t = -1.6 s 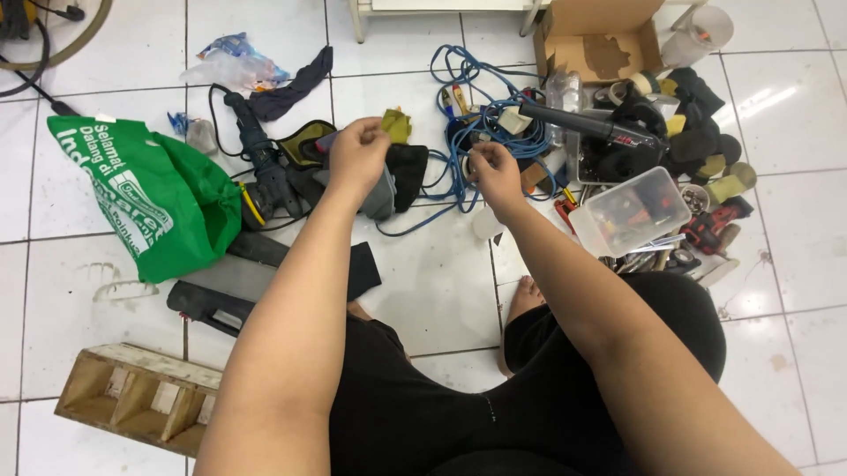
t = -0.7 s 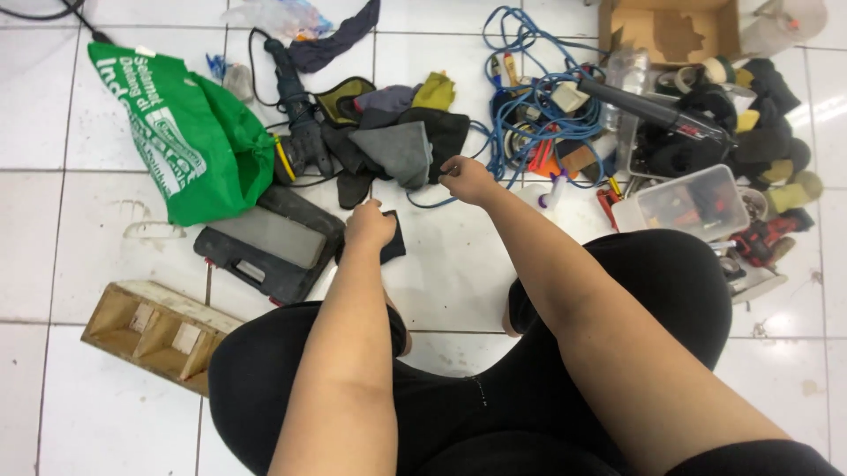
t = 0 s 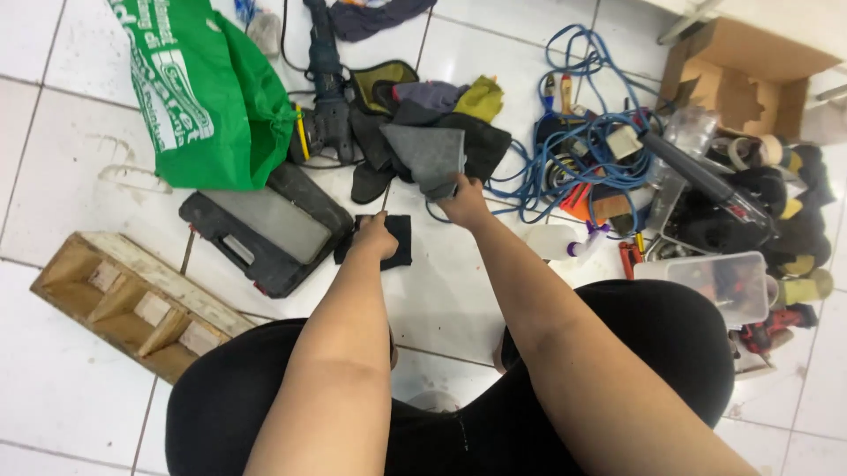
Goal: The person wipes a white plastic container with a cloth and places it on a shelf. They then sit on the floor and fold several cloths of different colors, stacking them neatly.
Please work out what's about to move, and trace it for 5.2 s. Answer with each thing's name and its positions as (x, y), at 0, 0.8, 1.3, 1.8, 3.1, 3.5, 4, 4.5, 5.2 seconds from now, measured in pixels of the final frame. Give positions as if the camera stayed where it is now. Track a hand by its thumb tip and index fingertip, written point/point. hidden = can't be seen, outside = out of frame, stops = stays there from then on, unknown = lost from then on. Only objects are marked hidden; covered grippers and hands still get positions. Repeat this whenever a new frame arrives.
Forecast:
gray microfiber cloth: (430, 156) (413, 140) (423, 127) (529, 153) (712, 186) (704, 140) (649, 142) (685, 135) (708, 203)
small black rag: (386, 241) (392, 264) (422, 270) stops
left hand: (387, 245)/(382, 216) (401, 273)/(405, 270) (447, 144)/(425, 146) (517, 80)/(505, 92) (619, 145)/(612, 143) (595, 63)/(589, 74) (535, 36)/(524, 35) outside/(498, 22) (619, 120)/(626, 102)
right hand: (437, 198)/(454, 175) (436, 169)/(449, 163) (436, 161)/(442, 152) (483, 109)/(496, 107) (664, 92)/(656, 92) (705, 81)/(676, 82) (709, 128)/(707, 131) (770, 106)/(755, 93) (643, 128)/(703, 40)

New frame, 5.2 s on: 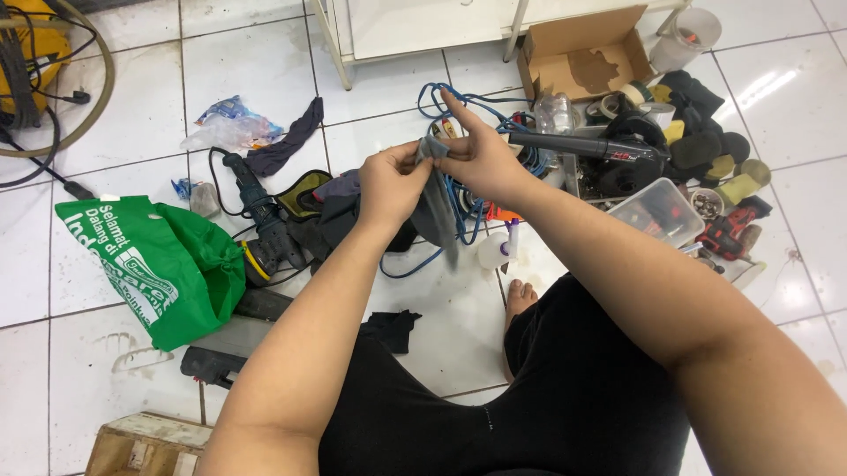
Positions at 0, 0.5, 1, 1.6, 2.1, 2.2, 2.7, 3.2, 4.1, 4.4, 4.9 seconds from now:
gray microfiber cloth: (438, 205) (435, 207) (435, 212) (449, 179) (453, 162) (446, 152) (426, 162) (415, 155) (445, 120) (449, 139) (433, 149)
left hand: (431, 157)/(433, 143) (430, 160)/(428, 140) (429, 162)/(414, 137) (426, 180)/(415, 144) (389, 144)/(383, 144) (383, 134)/(380, 137) (369, 123)/(371, 118) (376, 133)/(332, 82) (427, 169)/(424, 161) (395, 165)/(398, 167) (370, 168)/(358, 183)
right hand: (437, 159)/(444, 87) (436, 156)/(448, 86) (425, 162)/(431, 101) (466, 130)/(448, 102) (501, 102)/(487, 84) (499, 100)/(489, 78) (495, 91)/(475, 105) (471, 125)/(482, 76) (465, 129)/(469, 64) (521, 93)/(511, 53) (539, 70)/(540, 76)

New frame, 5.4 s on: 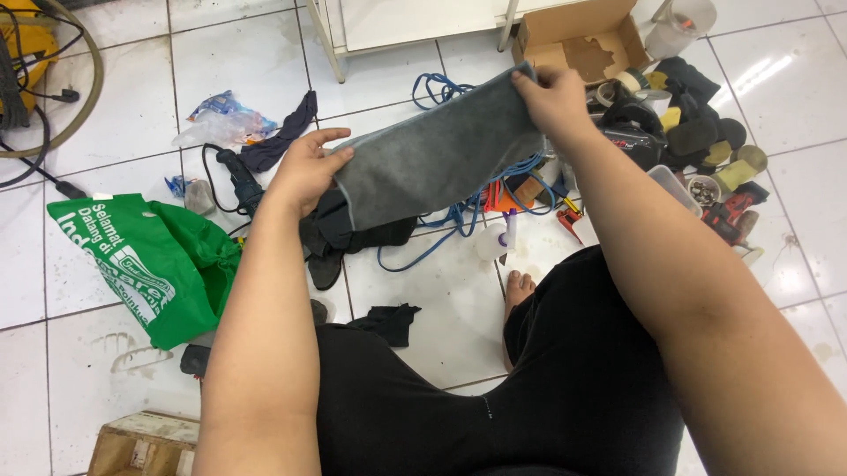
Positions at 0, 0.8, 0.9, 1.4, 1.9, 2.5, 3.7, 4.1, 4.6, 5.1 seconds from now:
gray microfiber cloth: (437, 152) (426, 181) (435, 184) (420, 189) (419, 159) (416, 130) (410, 184) (410, 191) (422, 168) (436, 152)
left hand: (350, 150)/(351, 132) (412, 151)/(406, 124) (404, 144)/(406, 127) (403, 150)/(396, 123) (384, 136)/(356, 93) (289, 119)/(254, 100) (406, 136)/(355, 99) (403, 139)/(356, 93) (387, 157)/(371, 109) (389, 152)/(384, 137)
right hand: (512, 74)/(512, 88) (408, 155)/(413, 137) (412, 154)/(415, 136) (417, 144)/(414, 138) (434, 115)/(420, 120) (541, 59)/(529, 66) (418, 138)/(412, 144) (412, 151)/(407, 149) (423, 131)/(418, 120) (477, 92)/(466, 93)

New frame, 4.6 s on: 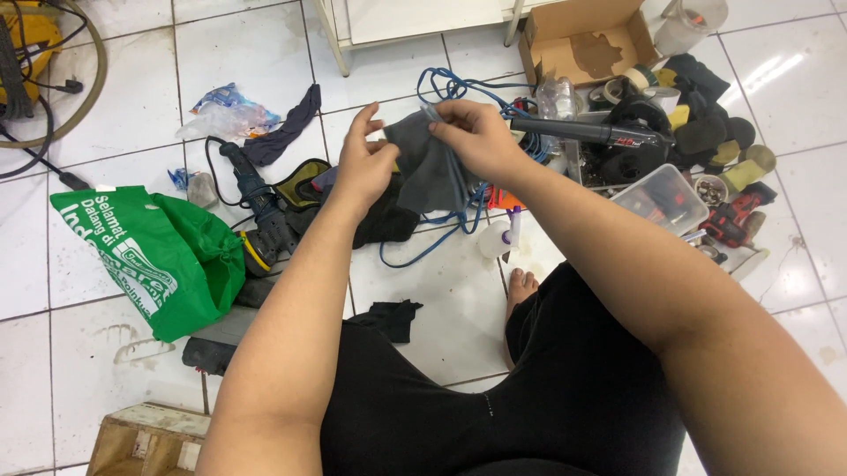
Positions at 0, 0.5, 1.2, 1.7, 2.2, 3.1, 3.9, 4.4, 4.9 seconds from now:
gray microfiber cloth: (426, 164) (441, 148) (428, 186) (446, 136) (433, 131) (374, 174) (341, 178) (316, 155) (343, 180)
left hand: (391, 153)/(375, 104) (393, 147)/(388, 132) (421, 145)/(409, 94) (392, 132)/(394, 128) (372, 115)/(362, 125) (314, 131)/(315, 136) (274, 159)/(307, 163) (282, 194)/(256, 163) (284, 178)/(287, 153)
right hand: (428, 127)/(423, 115) (483, 88)/(472, 88) (416, 163)/(411, 134) (479, 71)/(480, 76) (481, 71)/(483, 76) (403, 158)/(403, 146) (377, 155)/(366, 129) (378, 162)/(361, 127) (378, 120)/(367, 122)

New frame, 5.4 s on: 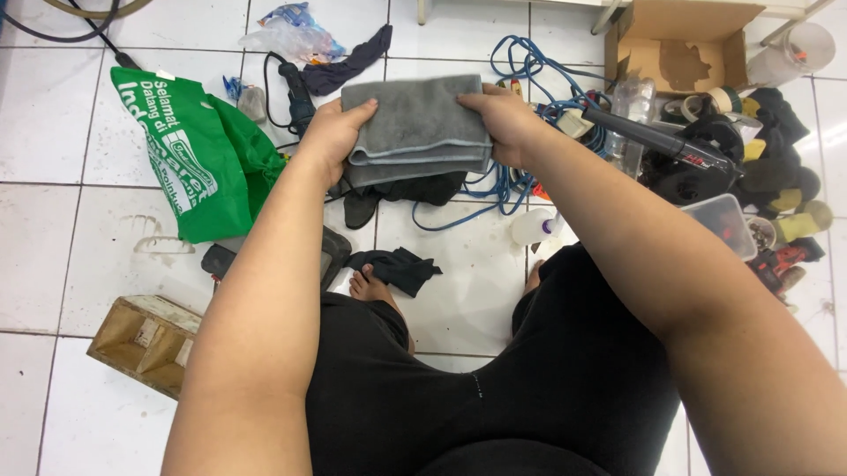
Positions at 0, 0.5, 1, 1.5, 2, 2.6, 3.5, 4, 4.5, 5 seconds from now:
gray microfiber cloth: (417, 128) (471, 133) (458, 140) (450, 149) (412, 229) (393, 245) (383, 246) (380, 245) (377, 244) (382, 238)
small black rag: (398, 268) (398, 268) (406, 282) (453, 302) (453, 302) (453, 302) (446, 303) (459, 284) (464, 284) (454, 237)
left hand: (375, 101)/(377, 100) (400, 231)/(379, 227) (419, 302)/(415, 309) (389, 186)/(437, 193) (387, 222)/(374, 219) (369, 250)/(352, 231) (412, 246)/(404, 237) (402, 281)/(385, 261) (405, 271)/(397, 262) (384, 263)/(371, 266)
right hand: (460, 94)/(452, 91) (472, 117)/(471, 77) (468, 117)/(471, 85) (457, 136)/(455, 101) (438, 213)/(434, 192) (419, 266)/(429, 236) (430, 277)/(426, 259) (465, 257)/(467, 260) (452, 302)/(448, 279) (430, 249)/(425, 227)

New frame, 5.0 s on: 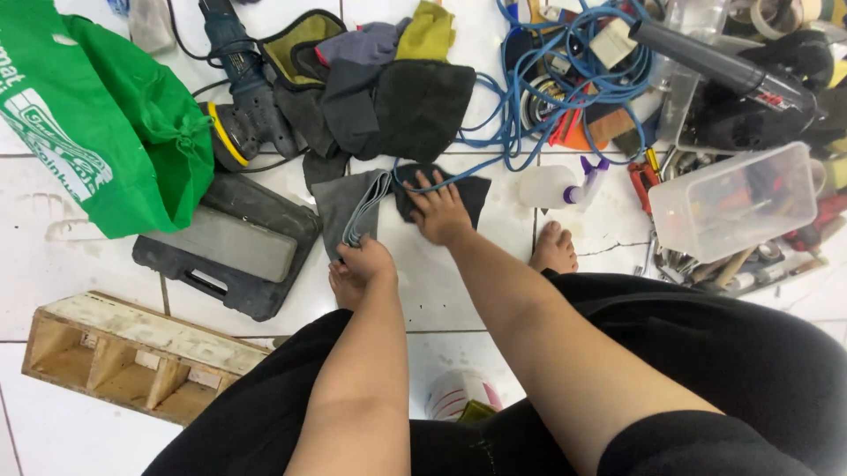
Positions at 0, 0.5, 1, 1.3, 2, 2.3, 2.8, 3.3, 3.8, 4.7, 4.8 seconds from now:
gray microfiber cloth: (351, 209) (353, 205) (346, 204) (339, 209) (353, 204) (352, 206) (348, 205) (349, 203) (351, 204) (368, 205) (368, 207)
small black rag: (441, 194) (445, 215) (471, 205) (404, 194) (443, 193) (461, 176) (511, 188) (467, 206) (517, 168) (502, 213) (502, 213)
left hand: (357, 243)/(341, 244) (357, 239)/(346, 244) (349, 241)/(333, 249) (338, 246)/(326, 251) (368, 232)/(348, 244) (368, 237)/(347, 248) (373, 232)/(352, 242) (381, 232)/(363, 233) (382, 229)/(365, 233) (373, 243)/(352, 232) (372, 248)/(342, 236)
right hand: (412, 213)/(405, 184) (412, 234)/(404, 208) (440, 214)/(445, 186) (372, 215)/(359, 189) (422, 209)/(420, 179) (432, 190)/(433, 163) (488, 197)/(510, 169) (434, 216)/(441, 187) (492, 170)/(513, 148) (417, 226)/(430, 213) (407, 223)/(423, 206)

